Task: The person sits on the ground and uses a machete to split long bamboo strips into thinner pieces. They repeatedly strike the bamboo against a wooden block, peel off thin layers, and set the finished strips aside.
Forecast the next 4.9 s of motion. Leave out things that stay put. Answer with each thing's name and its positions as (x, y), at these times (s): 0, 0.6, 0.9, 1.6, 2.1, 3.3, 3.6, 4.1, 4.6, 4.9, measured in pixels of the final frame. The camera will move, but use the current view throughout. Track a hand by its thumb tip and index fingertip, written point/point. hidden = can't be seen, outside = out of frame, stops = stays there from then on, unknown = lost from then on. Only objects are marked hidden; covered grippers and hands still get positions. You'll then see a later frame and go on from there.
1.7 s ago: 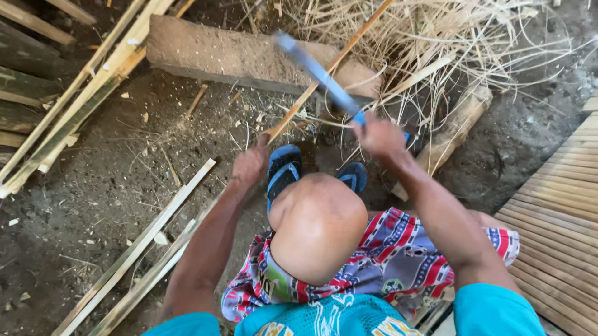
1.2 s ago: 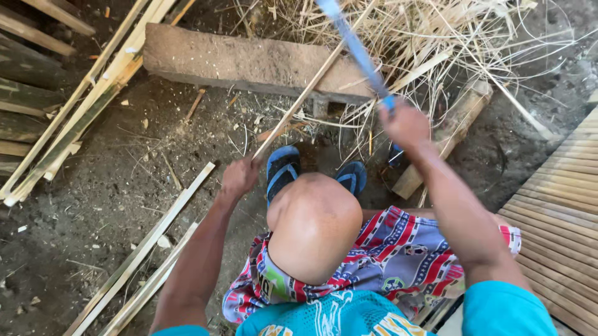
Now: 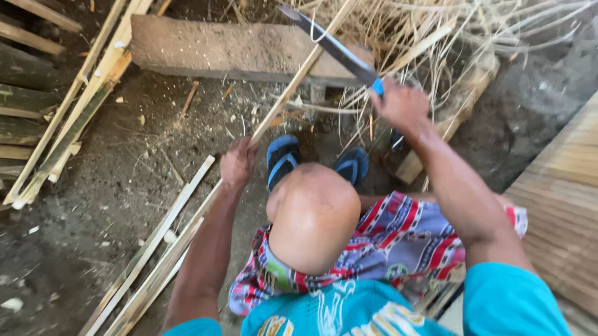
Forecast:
machete with blue handle: (348, 61) (303, 127) (322, 96) (305, 112) (321, 90) (334, 104) (312, 107) (325, 82) (299, 121) (420, 33)
long thin bamboo strip: (243, 155) (249, 146) (249, 149) (246, 154) (235, 165) (218, 176) (230, 173) (219, 173) (222, 174) (204, 186)
left hand: (254, 149)/(251, 145) (270, 129)/(263, 118) (270, 132)/(265, 126) (266, 132)/(261, 127) (256, 148)/(252, 145) (238, 154)/(234, 152) (258, 143)/(255, 137) (246, 148)/(244, 142) (252, 149)/(244, 153) (237, 163)/(226, 151)
right hand: (368, 100)/(384, 97) (334, 139)/(350, 131) (339, 134)/(355, 127) (329, 139)/(346, 131) (358, 115)/(374, 109) (371, 114)/(388, 108) (342, 133)/(355, 131) (354, 117)/(368, 104) (334, 136)/(349, 128) (408, 68)/(419, 75)

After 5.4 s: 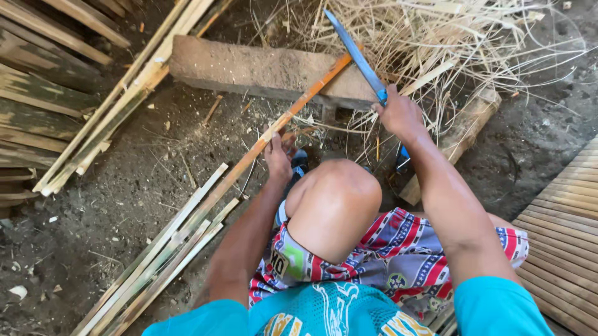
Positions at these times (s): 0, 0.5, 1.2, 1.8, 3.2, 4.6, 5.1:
machete with blue handle: (366, 71) (349, 77) (361, 96) (382, 105) (315, 136) (314, 142) (392, 71)
long thin bamboo strip: (220, 189) (166, 184) (114, 39) (261, 26) (290, 138) (278, 142) (261, 156)
left hand: (276, 132)/(274, 126) (263, 111)/(250, 109) (254, 94)/(254, 92) (248, 138)/(247, 133) (279, 161)/(279, 169) (267, 159)/(261, 159) (250, 171)/(245, 171)
right hand: (376, 104)/(390, 93) (370, 121)/(371, 106) (355, 129)/(367, 127) (372, 130)/(376, 132) (338, 167)/(353, 159) (348, 155)/(364, 152) (399, 109)/(414, 114)

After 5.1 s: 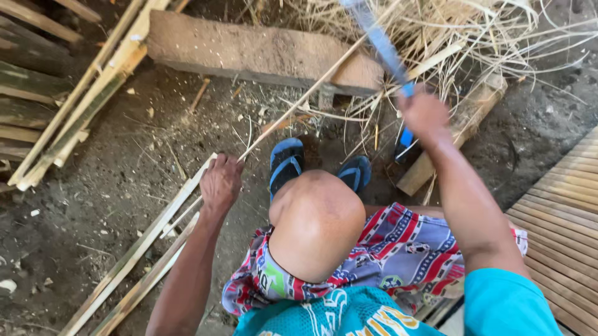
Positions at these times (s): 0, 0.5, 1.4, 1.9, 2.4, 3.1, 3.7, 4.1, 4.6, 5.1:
machete with blue handle: (389, 56) (301, 140) (340, 84) (335, 91) (337, 76) (317, 103) (389, 58) (337, 90) (343, 91) (364, 70)
long thin bamboo strip: (252, 147) (276, 130) (274, 131) (264, 145) (282, 120) (277, 124) (255, 157) (255, 159) (245, 163) (236, 165)
left hand: (241, 163)/(236, 163) (269, 148)/(261, 149) (267, 145)/(268, 138) (264, 155)/(262, 151) (300, 106)/(298, 109) (297, 111)/(294, 113) (261, 157)/(254, 157) (258, 158)/(250, 162) (260, 154)/(250, 151) (248, 159)/(242, 161)
right hand: (395, 96)/(411, 101) (334, 150)/(349, 142) (346, 128)/(362, 127) (356, 123)/(371, 117) (354, 111)/(370, 110) (349, 127)/(363, 124) (390, 96)/(404, 97) (353, 125)/(368, 124) (367, 127)/(382, 125) (383, 116)/(396, 119)

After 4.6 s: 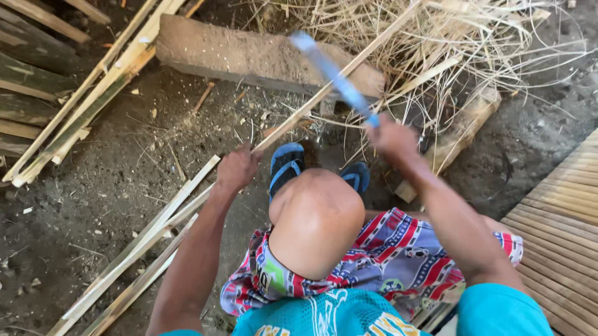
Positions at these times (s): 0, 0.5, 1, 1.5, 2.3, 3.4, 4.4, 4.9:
machete with blue handle: (347, 91) (368, 70) (330, 102) (384, 80) (372, 71) (343, 90) (322, 107) (333, 99)
long thin bamboo strip: (245, 160) (236, 162) (250, 158) (253, 157) (260, 138) (261, 146) (269, 142) (261, 149)
left hand: (261, 151)/(250, 147) (249, 156)/(242, 157) (259, 149)/(262, 139) (280, 139)/(278, 122) (305, 111)/(302, 89) (270, 139)/(269, 136) (272, 148)/(265, 143) (266, 150)/(262, 148)
right hand: (369, 127)/(384, 126) (385, 117)/(398, 120) (343, 143)/(358, 141) (395, 111)/(406, 115) (381, 112)/(393, 118) (352, 133)/(367, 128) (344, 139)/(361, 134) (357, 132)/(373, 129)

